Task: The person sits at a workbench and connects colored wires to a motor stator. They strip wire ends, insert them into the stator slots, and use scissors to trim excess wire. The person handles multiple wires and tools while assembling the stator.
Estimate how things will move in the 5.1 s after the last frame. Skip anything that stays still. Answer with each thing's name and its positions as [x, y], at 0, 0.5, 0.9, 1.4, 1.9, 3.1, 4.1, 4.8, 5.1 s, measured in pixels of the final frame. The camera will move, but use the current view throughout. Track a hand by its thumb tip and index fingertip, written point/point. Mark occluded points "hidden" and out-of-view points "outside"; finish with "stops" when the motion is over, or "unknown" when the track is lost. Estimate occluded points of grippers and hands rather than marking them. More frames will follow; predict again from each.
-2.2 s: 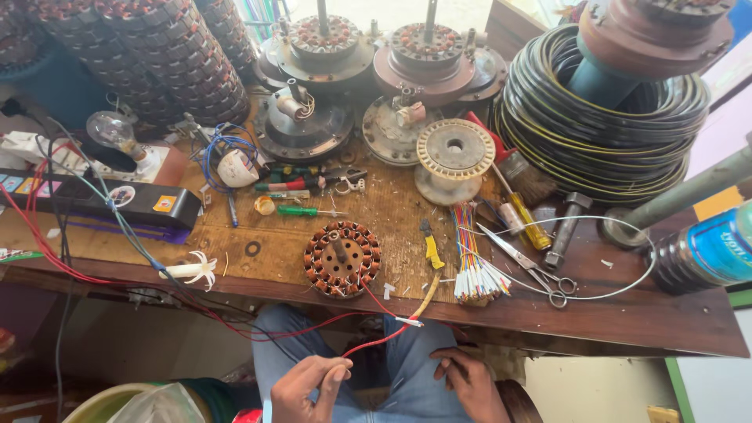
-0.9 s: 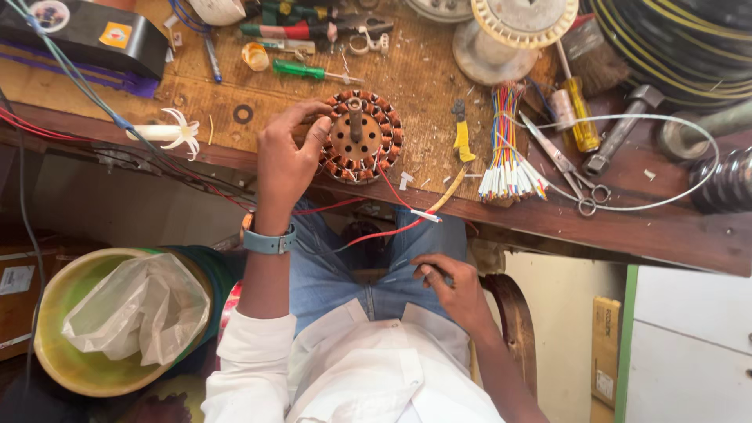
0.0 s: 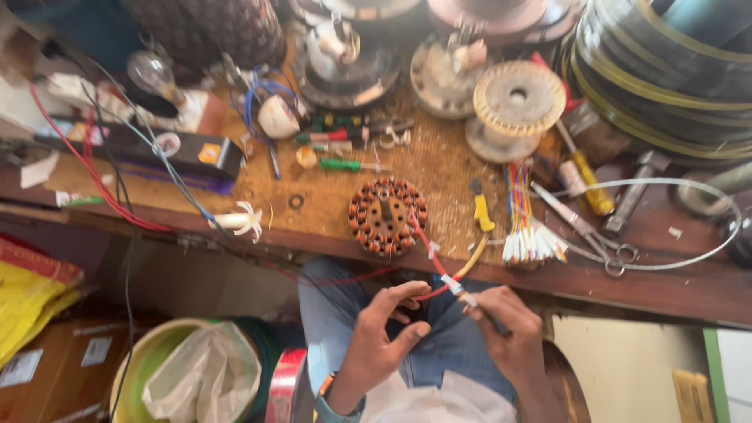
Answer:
red, yellow and blue lead wires with white sleeve: [456, 288] [398, 281] [394, 263] [360, 274] [367, 276] [365, 256] [362, 258] [360, 246] [363, 238]
left hand: [428, 326]/[421, 287] [388, 281]/[392, 277] [363, 269]/[371, 268] [337, 272]/[328, 249] [411, 300]/[409, 278] [354, 242]/[362, 243] [356, 238]/[361, 247] [363, 225]/[368, 225] [384, 224]/[376, 226]
right hand: [468, 309]/[468, 299] [439, 295]/[436, 279] [457, 269]/[455, 253] [440, 283]/[437, 272] [429, 285]/[432, 280] [412, 238]/[412, 227] [419, 224]/[423, 222] [420, 222]/[425, 219] [416, 216]/[417, 215]

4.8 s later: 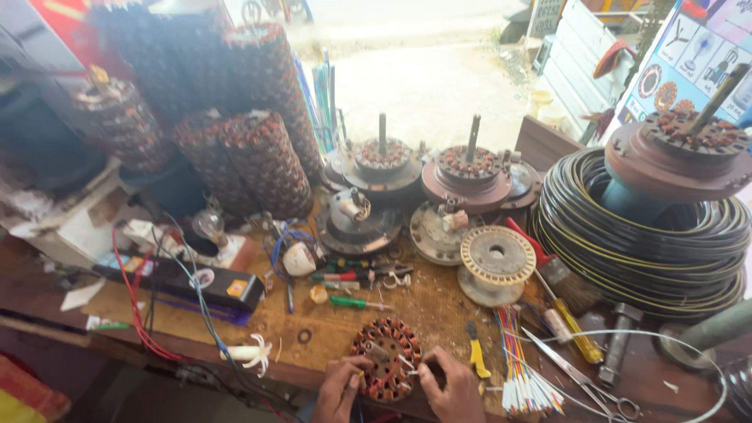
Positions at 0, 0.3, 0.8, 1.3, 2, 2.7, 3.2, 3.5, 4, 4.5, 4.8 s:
red, yellow and blue lead wires with white sleeve: [362, 390] [365, 381] [362, 389] [360, 391] [402, 383] [409, 392] outside outside [418, 401] [420, 389] [419, 387]
left hand: [365, 367]/[371, 367] [386, 366]/[379, 368] [361, 364]/[363, 378] [353, 374]/[360, 381] [405, 392]/[406, 380] [421, 389]/[419, 378] [431, 392]/[428, 379] [431, 390]/[427, 379] [429, 390]/[426, 380] [433, 385]/[432, 373] [426, 383]/[424, 373]
right hand: [422, 366]/[427, 363] [418, 359]/[420, 358] [421, 364]/[422, 366] [421, 368]/[423, 370] [419, 373]/[423, 372] [445, 376]/[447, 372] [454, 389]/[455, 379] [453, 383]/[457, 376] [447, 367]/[451, 359] [446, 369]/[449, 359] [441, 397]/[439, 383]

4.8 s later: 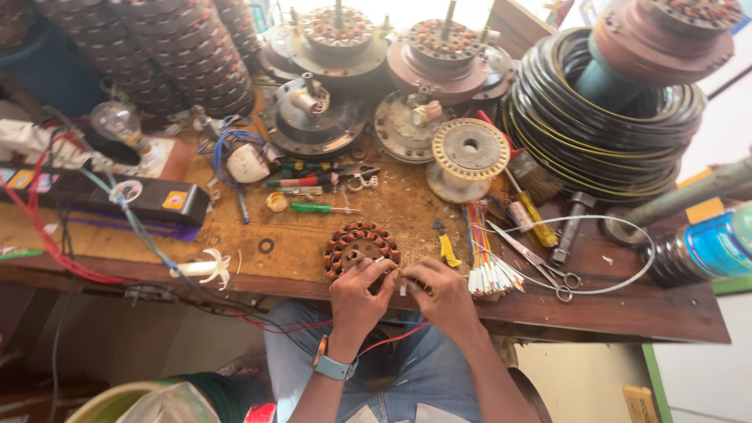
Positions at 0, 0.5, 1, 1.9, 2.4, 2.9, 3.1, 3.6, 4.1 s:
red, yellow and blue lead wires with white sleeve: [387, 277] [385, 285] [379, 277] [378, 281] [365, 281] [368, 283] [364, 280] [377, 289] [380, 286]
left hand: [393, 273]/[391, 264] [397, 278]/[396, 267] [391, 268]/[391, 258] [388, 274]/[387, 265] [379, 269]/[375, 259] [380, 276]/[379, 266] [377, 272]/[375, 264] [392, 287]/[391, 277] [393, 280]/[391, 270]
right hand: [408, 283]/[406, 272] [402, 259]/[406, 251] [402, 269]/[404, 261] [395, 260]/[398, 254] [390, 270]/[394, 263] [389, 258]/[392, 251] [392, 290]/[394, 279] [400, 260]/[404, 253] [403, 293]/[405, 285]

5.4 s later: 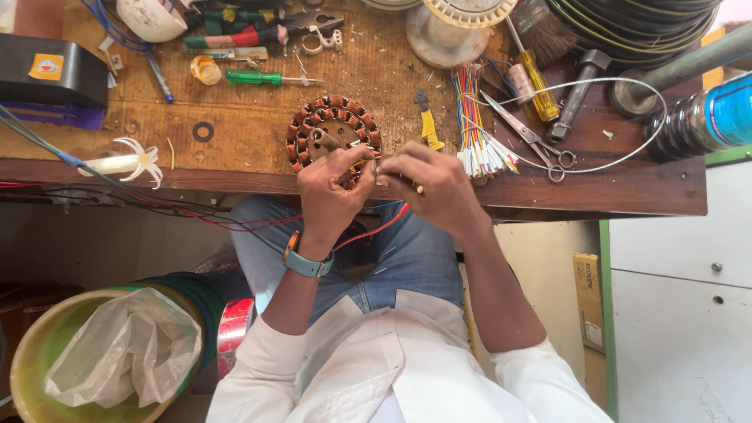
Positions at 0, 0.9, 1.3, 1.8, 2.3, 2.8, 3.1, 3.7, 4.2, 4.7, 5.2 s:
round copper-wound motor stator: [333, 140] [333, 139] [333, 140] [332, 140] [334, 139] [335, 139] [334, 139] [333, 139] [323, 139] [315, 145] [320, 149]
red, yellow and blue lead wires with white sleeve: [356, 174] [358, 176] [355, 175] [355, 173] [357, 176] [358, 176] [360, 172] [358, 173] [350, 172] [328, 179] [331, 184]
left hand: [371, 164]/[367, 152] [378, 163]/[374, 153] [374, 168]/[371, 156] [373, 169]/[368, 156] [373, 166]/[368, 156] [377, 166]/[371, 155] [378, 165]/[372, 154] [374, 162]/[370, 151] [369, 166]/[362, 153] [344, 168]/[340, 163] [345, 168]/[339, 168]
right hand: [385, 177]/[386, 166] [384, 154]/[388, 145] [386, 164]/[388, 153] [381, 151]/[381, 138] [381, 163]/[377, 152] [385, 170]/[385, 157] [383, 139]/[387, 131] [379, 152]/[385, 144] [369, 152]/[375, 150] [362, 132]/[361, 137] [373, 156]/[372, 143]

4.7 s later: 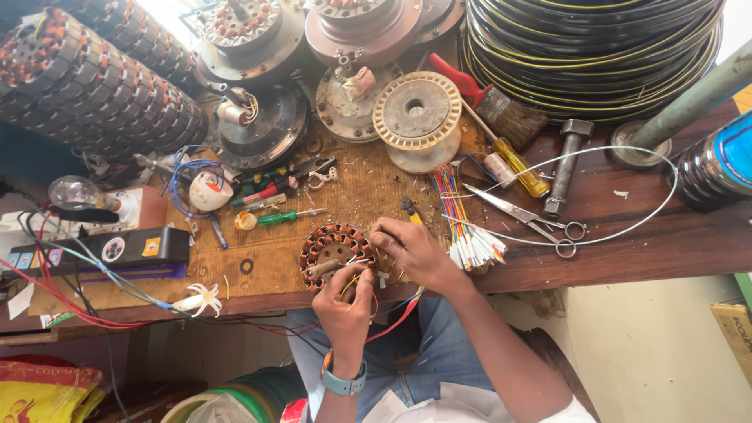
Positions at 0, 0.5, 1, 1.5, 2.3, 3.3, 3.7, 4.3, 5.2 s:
right hand: [373, 240]/[377, 241] [381, 263]/[379, 251] [382, 281]/[371, 256] [385, 278]/[372, 261] [382, 272]/[371, 255] [381, 275]/[367, 259] [381, 278]/[367, 258] [388, 282]/[374, 263] [395, 280]/[380, 263]

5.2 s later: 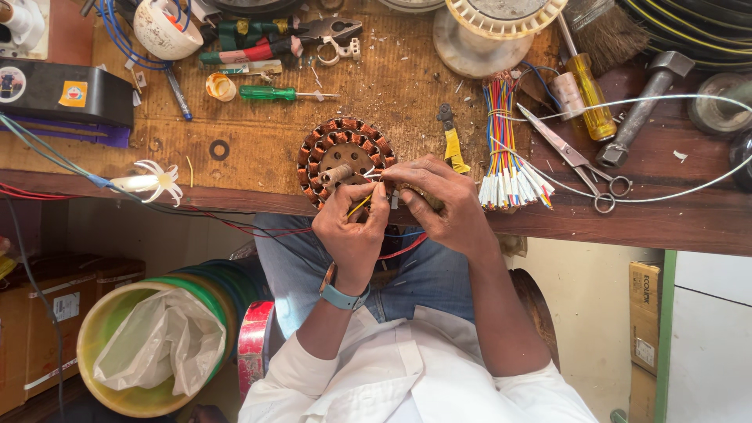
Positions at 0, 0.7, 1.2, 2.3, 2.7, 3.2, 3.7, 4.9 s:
round copper-wound motor stator: [345, 163] [345, 160] [351, 160] [361, 155] [360, 153] [358, 148] [358, 146] [354, 143]
red, yellow and blue lead wires with white sleeve: [361, 204] [361, 198] [371, 197] [390, 196] [390, 186] [386, 172] [384, 181] [372, 174]
left hand: [380, 186]/[374, 186] [381, 182]/[376, 177] [390, 181]/[385, 173] [402, 182]/[395, 172] [403, 175]/[400, 165] [406, 166]/[402, 159] [399, 173]/[394, 163] [394, 162]/[390, 153]
right hand: [402, 193]/[390, 170] [403, 181]/[393, 157] [405, 178]/[409, 169] [422, 173]/[419, 177] [418, 187]/[421, 169] [418, 176]/[417, 161] [412, 162]/[416, 169] [419, 172]/[400, 155]

